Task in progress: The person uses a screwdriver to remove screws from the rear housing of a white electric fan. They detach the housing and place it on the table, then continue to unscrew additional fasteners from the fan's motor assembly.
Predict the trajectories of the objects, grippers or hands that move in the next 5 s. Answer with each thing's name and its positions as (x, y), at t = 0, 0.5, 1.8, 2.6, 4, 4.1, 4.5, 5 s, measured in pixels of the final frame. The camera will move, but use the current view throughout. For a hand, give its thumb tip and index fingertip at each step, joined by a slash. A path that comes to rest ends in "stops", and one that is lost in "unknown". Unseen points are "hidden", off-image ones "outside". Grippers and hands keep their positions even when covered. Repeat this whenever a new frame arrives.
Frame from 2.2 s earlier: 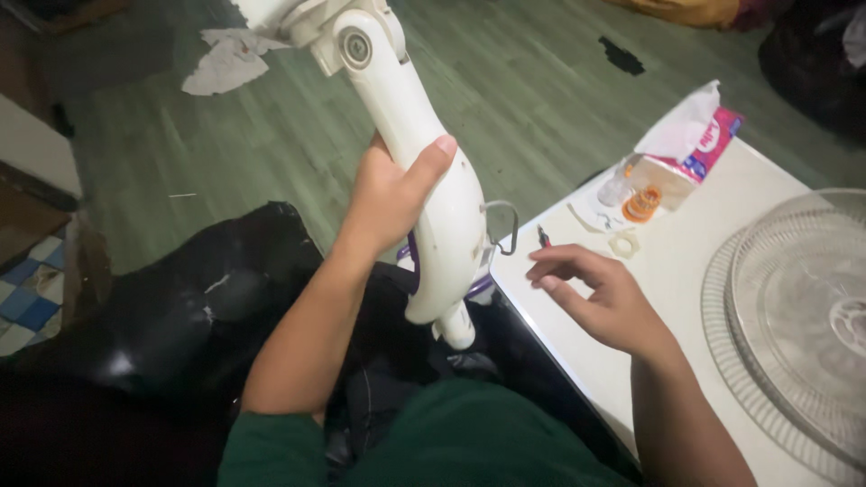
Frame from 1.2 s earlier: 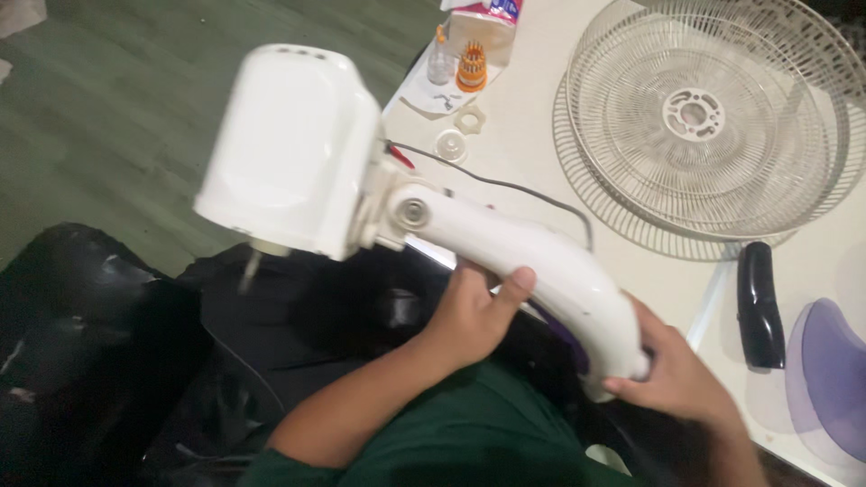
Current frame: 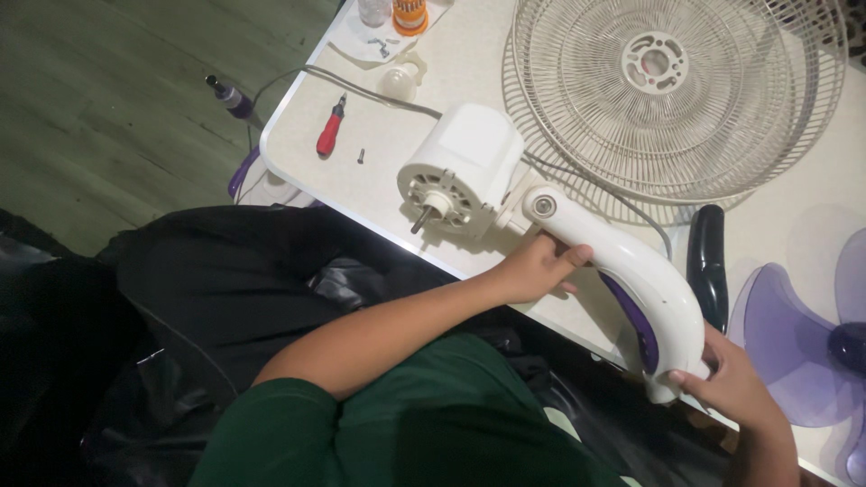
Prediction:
white fan motor head with curved neck: (480, 179) (469, 171) (364, 70) (430, 53) (430, 53) (430, 53) (444, 81) (460, 84)
red and black screwdriver: (330, 129) (330, 129) (330, 129) (330, 129) (391, 158) (403, 173) (509, 108) (494, 115)
left hand: (588, 251)/(591, 246) (576, 242)/(577, 241) (384, 159)/(374, 155) (381, 49)/(374, 43) (393, 182)/(381, 157) (420, 192)/(409, 164) (456, 182)/(446, 145) (467, 192)/(447, 165)
right hand: (672, 374)/(680, 317) (666, 362)/(670, 311) (471, 204)/(482, 156) (506, 168)/(519, 119) (454, 159)/(432, 114) (443, 195)/(421, 145) (503, 129)/(508, 105) (501, 111)/(511, 80)

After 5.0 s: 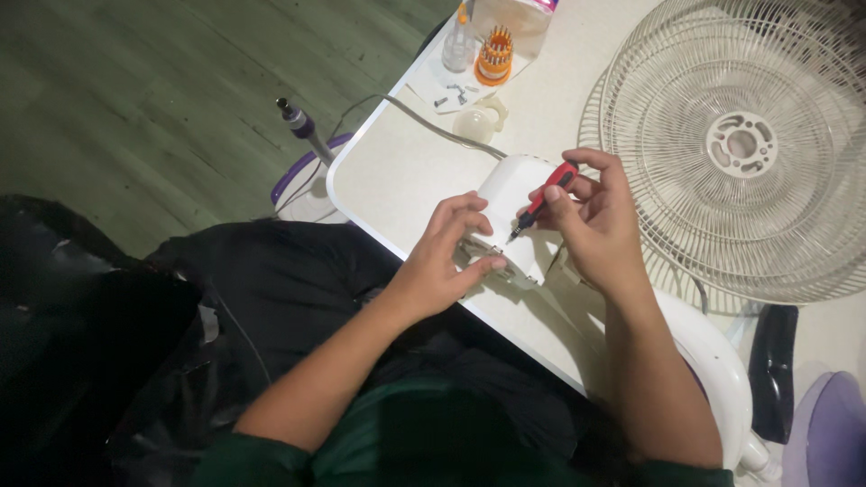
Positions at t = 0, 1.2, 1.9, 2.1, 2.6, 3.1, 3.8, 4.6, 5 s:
white fan motor head with curved neck: (514, 203) (511, 205) (524, 203) (524, 204) (517, 209) (524, 212) (540, 214) (551, 215) (558, 221)
red and black screwdriver: (544, 198) (538, 217) (539, 223) (535, 224) (526, 227) (527, 226) (535, 232) (537, 231) (540, 239)
right hand: (552, 193)/(567, 161) (542, 208)/(556, 194) (542, 219)/(552, 202) (540, 216)/(549, 202) (534, 215)/(540, 208) (531, 217)/(538, 208) (539, 225)/(543, 222) (541, 222)/(545, 217) (544, 239)/(549, 231)

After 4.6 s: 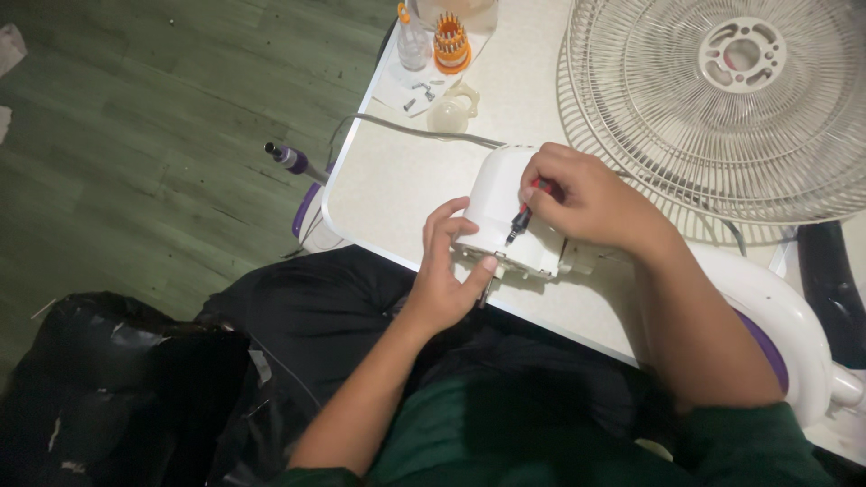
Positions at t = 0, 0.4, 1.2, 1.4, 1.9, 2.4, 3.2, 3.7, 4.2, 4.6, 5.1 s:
red and black screwdriver: (526, 211) (528, 219) (529, 218) (537, 210) (529, 209) (560, 219) (547, 216) (548, 219) stops
left hand: (496, 260)/(475, 226) (502, 265)/(489, 241) (506, 267)/(489, 245) (504, 266)/(487, 244) (493, 252)/(474, 229) (491, 252)/(471, 225) (510, 266)/(468, 234) stops
right hand: (527, 200)/(531, 194) (532, 218)/(537, 208) (532, 213)/(535, 202) (537, 206)/(540, 194) (531, 210)/(539, 196) (564, 214)/(569, 202) (543, 214)/(555, 206) (542, 221)/(556, 213) (538, 225)/(549, 215) (545, 229)/(560, 217) (550, 229)/(563, 211)

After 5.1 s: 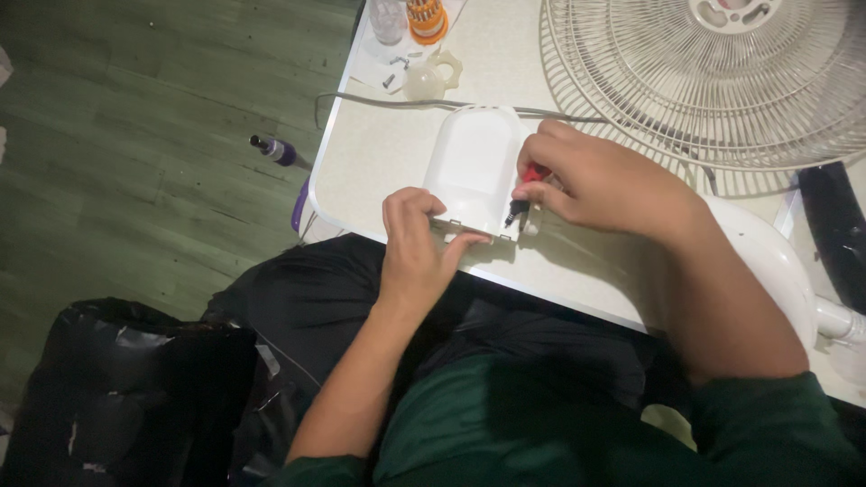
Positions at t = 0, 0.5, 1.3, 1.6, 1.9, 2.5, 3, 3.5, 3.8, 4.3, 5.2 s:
white fan motor head with curved neck: (475, 168) (476, 170) (464, 178) (463, 177) (457, 168) (453, 169) (427, 182) (420, 191) (428, 183) (429, 180) (419, 185)
red and black screwdriver: (525, 191) (527, 192) (503, 182) (496, 176) (495, 163) (489, 158) (409, 132) (368, 130) (377, 134) (384, 136) (382, 154)
left hand: (485, 239)/(438, 205) (483, 242)/(437, 209) (434, 236)/(407, 214) (428, 232)/(408, 208) (432, 215)/(407, 200) (428, 220)/(400, 206) (405, 219)/(378, 190) (361, 175)/(368, 154) (407, 225)/(381, 195) (412, 217)/(385, 200) (412, 226)/(380, 195)
right hand: (523, 196)/(536, 176) (524, 197)/(539, 178) (497, 183)/(504, 170) (493, 174)/(500, 166) (494, 161)/(500, 152) (481, 158)/(491, 140) (396, 132)/(410, 95) (353, 142)/(364, 115) (363, 134)/(372, 121) (375, 140)/(382, 127) (373, 165)/(385, 157)

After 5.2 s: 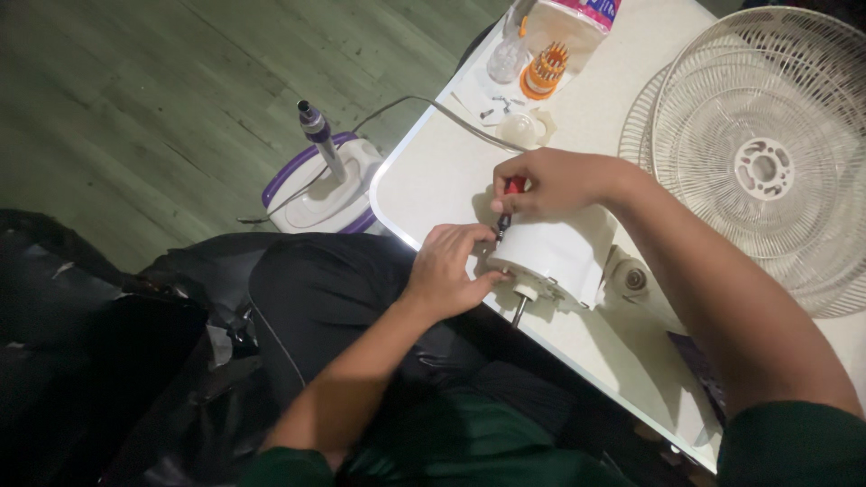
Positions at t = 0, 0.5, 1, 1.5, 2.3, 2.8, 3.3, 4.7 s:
white fan motor head with curved neck: (552, 250) (553, 249) (553, 249) (561, 242) (547, 250) (557, 255) (571, 240) (581, 250)
red and black screwdriver: (509, 203) (501, 196) (493, 190) (490, 197) (468, 204) (470, 210) (486, 219) (504, 248)
left hand: (506, 276)/(490, 237) (516, 214)/(518, 176) (500, 187)/(507, 191) (505, 202)/(497, 176) (483, 200)/(472, 172) (485, 210)/(475, 181) (505, 227)/(500, 194) (522, 272)/(516, 226)
right hand: (500, 209)/(505, 205) (508, 189)/(504, 163) (593, 266)/(586, 227) (567, 273)/(558, 234) (540, 335)/(549, 273) (548, 321)/(582, 310) (559, 296)/(595, 288) (561, 323)/(610, 317)

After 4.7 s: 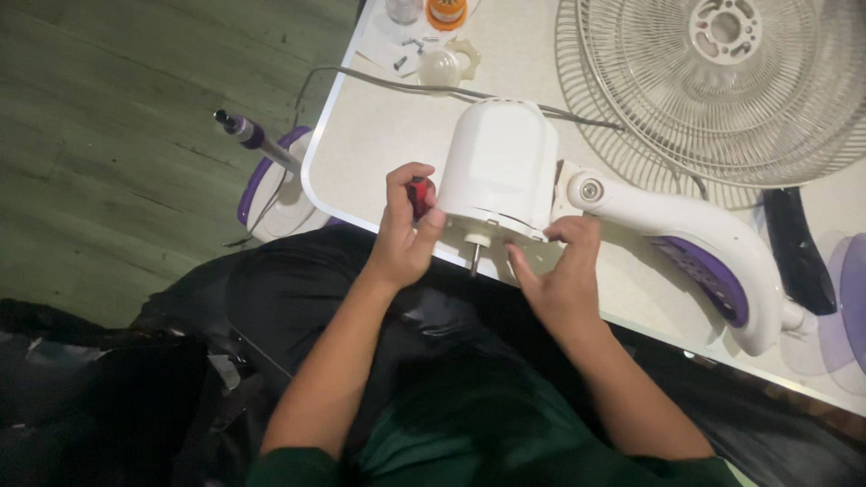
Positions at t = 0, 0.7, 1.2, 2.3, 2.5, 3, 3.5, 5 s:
white fan motor head with curved neck: (501, 169) (497, 170) (488, 174) (469, 175) (475, 177) (486, 180) (503, 179) (503, 186)
red and black screwdriver: (421, 195) (387, 187) (387, 188) (372, 195) (377, 197) (390, 198) (391, 188) (425, 201)
left hand: (444, 213)/(428, 168) (378, 181)/(362, 154) (381, 181)/(361, 157) (364, 192)/(344, 170) (372, 195)/(349, 173) (396, 197)/(372, 176) (400, 190)/(374, 163) (493, 225)/(420, 176)
right hand: (512, 249)/(551, 227) (524, 257)/(556, 222) (506, 264)/(540, 232) (473, 236)/(499, 209) (484, 239)/(508, 223) (486, 244)/(513, 225) (529, 259)/(558, 243) (523, 267)/(542, 245)

